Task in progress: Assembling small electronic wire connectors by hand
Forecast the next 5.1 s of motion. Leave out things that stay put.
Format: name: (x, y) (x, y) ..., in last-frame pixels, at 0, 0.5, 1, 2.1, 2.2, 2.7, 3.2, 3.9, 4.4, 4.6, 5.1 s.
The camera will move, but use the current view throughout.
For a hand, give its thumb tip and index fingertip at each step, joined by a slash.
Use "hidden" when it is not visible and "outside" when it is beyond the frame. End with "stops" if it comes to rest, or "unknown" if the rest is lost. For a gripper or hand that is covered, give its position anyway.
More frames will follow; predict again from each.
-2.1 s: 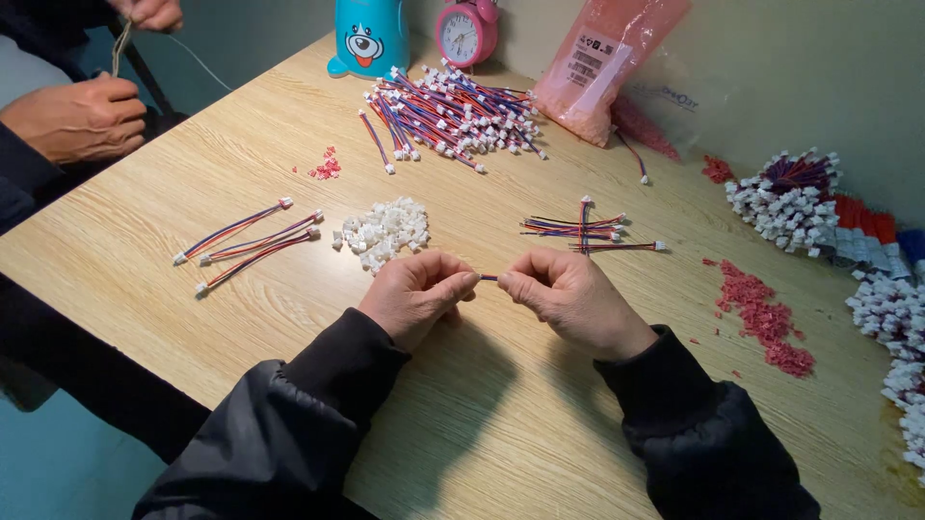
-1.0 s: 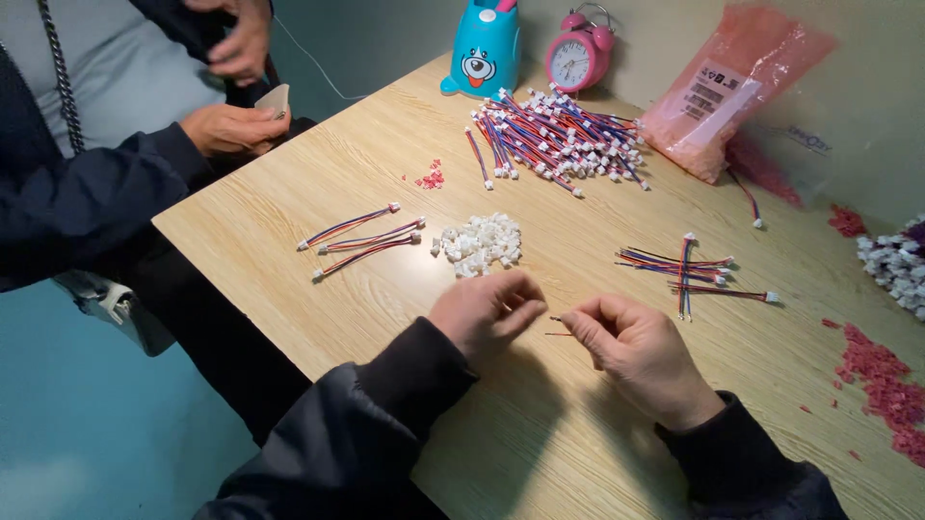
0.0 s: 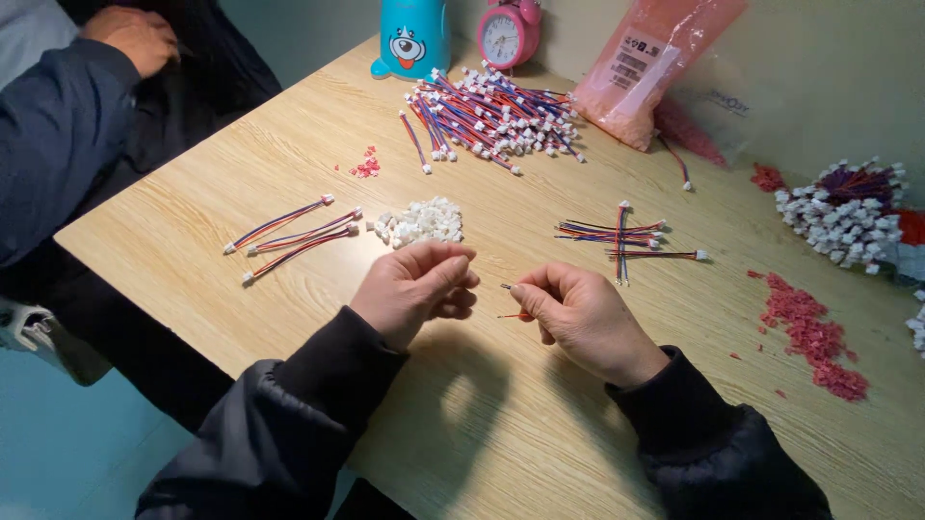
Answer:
left hand: (467, 262)/(473, 254) (486, 273)/(495, 277) (489, 277)/(498, 281) (499, 281)/(501, 281) (499, 282)/(500, 282) (490, 274)/(497, 279) (494, 278)/(500, 283) (498, 283)/(500, 286) (487, 273)/(488, 269) stops

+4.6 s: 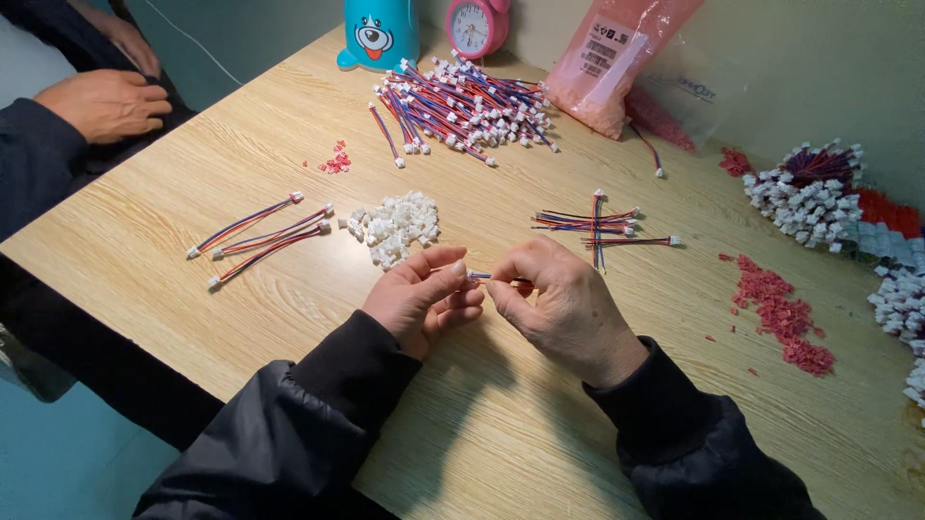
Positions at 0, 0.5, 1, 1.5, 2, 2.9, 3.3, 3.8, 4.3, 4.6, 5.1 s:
red, blue and black wire cable with white plug: (486, 276) (486, 276) (487, 276) (486, 275) (484, 275) (272, 233) stops
red, blue and black wire cable with white plug: (597, 230) (597, 230) (597, 230) (597, 230) (597, 230) (597, 230) (582, 201) (509, 231) (498, 230) (502, 245) (525, 254)
left hand: (461, 267)/(462, 255) (462, 267)/(461, 256) (462, 268)/(462, 257) (461, 267)/(462, 256) (465, 266)/(464, 250) (202, 235)/(203, 228) (458, 251)/(451, 226) (521, 223)/(518, 224) (498, 241)/(505, 246) (498, 252)/(511, 254) (473, 271)/(476, 270)
right hand: (489, 284)/(491, 288) (491, 285)/(496, 288) (493, 286)/(499, 292) (493, 283)/(501, 291) (488, 282)/(495, 291) (586, 258)/(616, 292) (582, 241)/(591, 254) (540, 270)/(551, 256) (542, 260)/(534, 244) (575, 237)/(574, 223) (571, 223)/(572, 230)

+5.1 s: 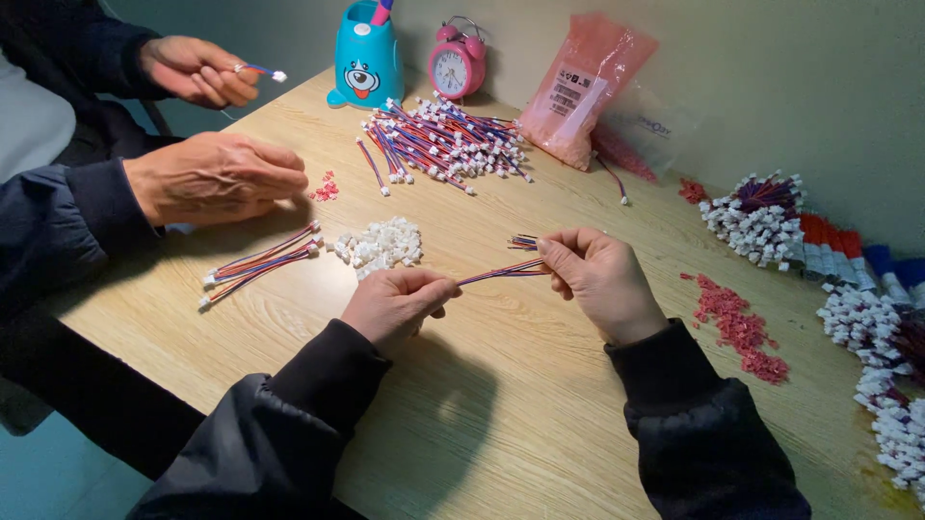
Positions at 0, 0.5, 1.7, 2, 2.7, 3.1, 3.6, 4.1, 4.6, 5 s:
red, blue and black wire cable with white plug: (500, 272) (470, 301) (455, 322) (431, 350) (447, 338) (459, 325) (466, 321) stops
left hand: (452, 287)/(455, 286) (459, 303)/(465, 305) (444, 319)/(442, 323) (385, 323)/(389, 319) (330, 244)/(326, 247) (416, 312)/(420, 301) (448, 316)/(460, 302) (441, 307)/(448, 295) (446, 313)/(453, 300) (448, 314)/(456, 299)
right hand: (540, 242)/(542, 249) (472, 301)/(476, 306) (463, 325)/(456, 324) (439, 341)/(436, 346) (452, 333)/(451, 336) (467, 322)/(466, 325) (468, 317)/(469, 317) stops

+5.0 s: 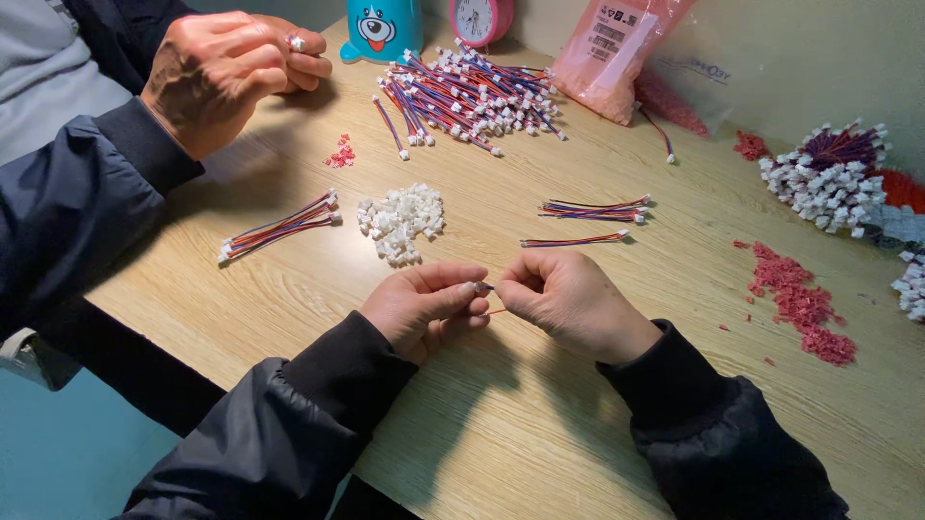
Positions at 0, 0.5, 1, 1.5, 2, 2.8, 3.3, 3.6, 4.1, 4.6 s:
red, blue and black wire cable with white plug: (494, 296) (493, 299) (488, 298) (489, 298) (489, 287) (486, 272) (488, 278) (460, 231) (269, 215) (269, 215)
red, blue and black wire cable with white plug: (575, 241) (575, 241) (575, 241) (575, 241) (575, 241) (575, 241) (575, 241) (584, 234) (595, 226) (548, 255)
small white connector housing: (480, 287) (484, 290) (481, 288) (481, 288) (477, 277) (469, 271) (475, 277) (396, 224) (220, 249) (220, 249)
left hand: (472, 289)/(481, 273) (478, 292)/(483, 276) (476, 289)/(481, 276) (478, 290)/(480, 275) (471, 279)/(475, 268) (463, 272)/(468, 264) (473, 277)/(474, 267) (393, 234)/(390, 220) (231, 238)/(212, 222) (551, 271)/(544, 242)
right hand: (498, 292)/(501, 292) (497, 293)/(501, 296) (493, 291)/(494, 295) (488, 294)/(492, 297) (487, 286)/(478, 278) (492, 283)/(497, 290) (489, 285)/(501, 293) (550, 224)/(548, 214) (621, 235)/(620, 235) (583, 253)/(565, 260)

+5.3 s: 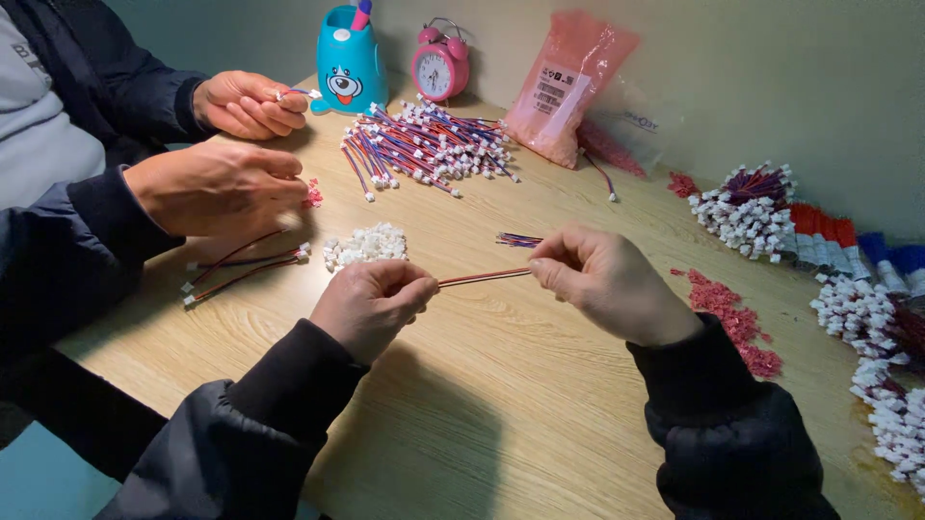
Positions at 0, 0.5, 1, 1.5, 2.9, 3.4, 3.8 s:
red, blue and black wire cable with white plug: (484, 276) (441, 310) (439, 306) (427, 304) (424, 336) (432, 321) (436, 319)
left hand: (434, 287)/(437, 292) (437, 314)/(440, 314) (431, 310)/(430, 303) (418, 295)/(418, 301) (341, 266)/(338, 258) (418, 306)/(424, 298) (427, 315)/(430, 314)
right hand: (538, 272)/(531, 265) (454, 313)/(456, 317) (460, 310)/(460, 313) (450, 304)/(446, 299) (444, 328)/(442, 333) (448, 315)/(449, 318) (449, 317)/(452, 321)

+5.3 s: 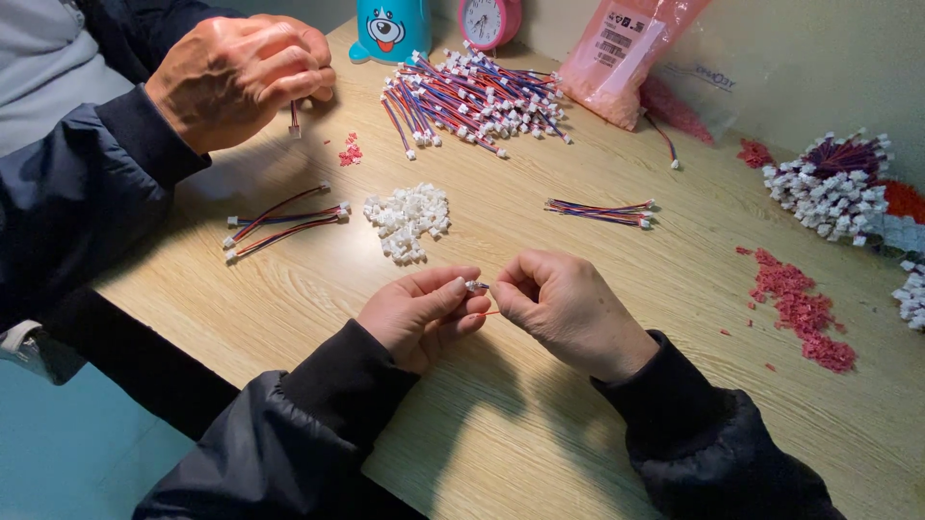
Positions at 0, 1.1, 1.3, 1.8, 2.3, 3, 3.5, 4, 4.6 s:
red, blue and black wire cable with white plug: (491, 298) (489, 299) (489, 299) (479, 279) (492, 284) (492, 288) (321, 185) (274, 230) (274, 230)
red, blue and black wire cable with white plug: hidden hidden hidden hidden hidden hidden hidden (595, 218) (546, 246)
small white connector housing: (473, 286) (479, 287) (479, 289) (469, 279) (473, 281) (476, 286) (254, 198) (222, 255) (222, 255)
left hand: (466, 282)/(476, 273) (473, 287)/(475, 274) (475, 288)/(479, 278) (465, 278)/(470, 272) (466, 282)/(470, 277) (470, 285)/(475, 278) (255, 197)/(248, 191) (204, 235)/(201, 225) (524, 271)/(513, 221)
right hand: (497, 293)/(501, 296) (494, 293)/(501, 303) (493, 292)/(503, 302) (492, 274)/(488, 278) (498, 287)/(509, 291) (491, 290)/(501, 293) (653, 208)/(652, 205) (639, 222)/(648, 228) (601, 238)/(610, 230)

